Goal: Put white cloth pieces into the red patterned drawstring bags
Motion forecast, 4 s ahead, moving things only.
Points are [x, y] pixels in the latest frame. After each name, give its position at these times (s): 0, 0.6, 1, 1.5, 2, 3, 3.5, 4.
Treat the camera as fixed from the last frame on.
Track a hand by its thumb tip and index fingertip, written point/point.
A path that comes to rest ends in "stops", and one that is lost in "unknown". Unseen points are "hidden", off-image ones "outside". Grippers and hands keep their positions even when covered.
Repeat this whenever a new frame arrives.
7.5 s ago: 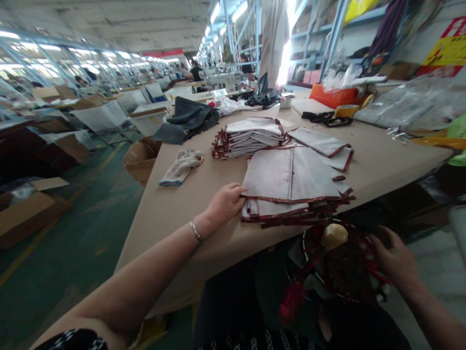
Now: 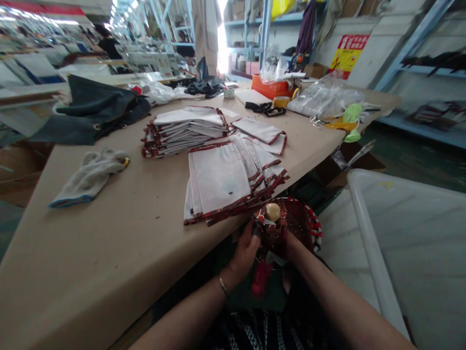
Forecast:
red patterned pouch with white lining: [271, 231] [264, 228] [262, 217] [338, 176] [293, 250] stops
red patterned pouch with white lining: [219, 177] [219, 177] [219, 177] [219, 177] [220, 178] [238, 179] [275, 154] [332, 314]
left hand: [262, 233]/[262, 222] [244, 217]/[248, 218] [248, 230]/[251, 224] [210, 195]/[213, 191] [212, 214]/[215, 215] [221, 199]/[218, 200] [223, 163]/[216, 165] [303, 275]/[297, 267]

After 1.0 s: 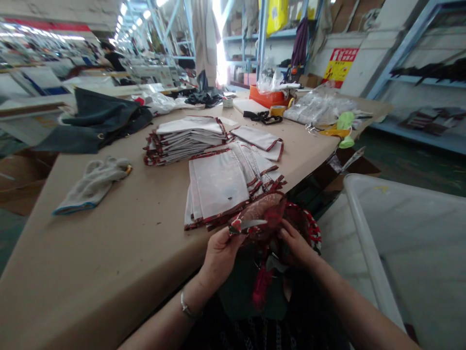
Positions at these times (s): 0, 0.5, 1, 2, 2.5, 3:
red patterned pouch with white lining: [261, 220] [328, 178] [289, 250] stops
red patterned pouch with white lining: [219, 182] [219, 182] [219, 182] [236, 183] [270, 159] [329, 312]
left hand: [247, 232]/[250, 227] [210, 199]/[213, 195] [212, 217]/[215, 218] [220, 202]/[218, 203] [221, 169]/[215, 171] [300, 274]/[295, 267]
right hand: [277, 226]/[270, 214] [328, 184]/[325, 184] unknown

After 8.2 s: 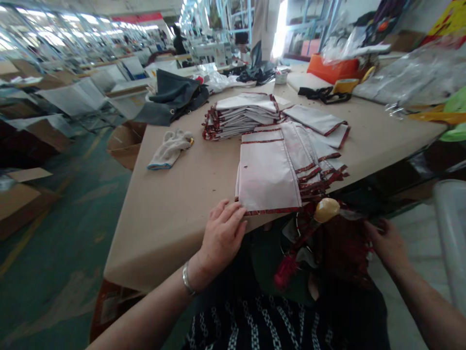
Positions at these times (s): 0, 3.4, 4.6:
red patterned pouch with white lining: [344, 251] [365, 243] hidden
red patterned pouch with white lining: [268, 175] [325, 220] [341, 247]
left hand: [242, 221]/[247, 211] [309, 228]/[310, 220] [243, 190]/[249, 188]

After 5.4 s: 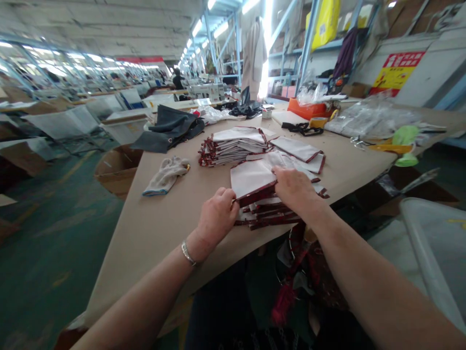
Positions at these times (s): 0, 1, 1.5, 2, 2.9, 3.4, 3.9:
red patterned pouch with white lining: [254, 181] [321, 225] [319, 232] [317, 238] [307, 234] [327, 224] [400, 259]
left hand: [234, 201]/[236, 204] [311, 224]/[307, 223] unknown
right hand: [281, 179]/[273, 175] [344, 211]/[324, 217] unknown

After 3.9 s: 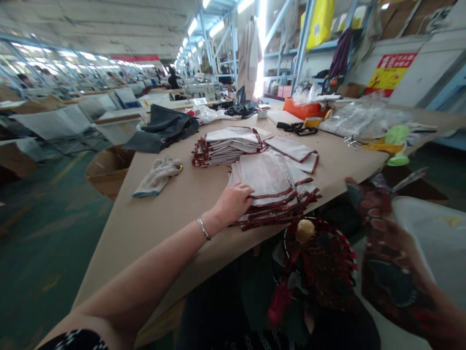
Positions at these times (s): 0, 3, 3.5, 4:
red patterned pouch with white lining: [390, 258] [332, 278] stops
red patterned pouch with white lining: [267, 174] [309, 232] [314, 232] hidden
left hand: [249, 198]/[253, 197] [304, 253]/[296, 228] [290, 250]/[292, 253] [254, 208]/[258, 204]

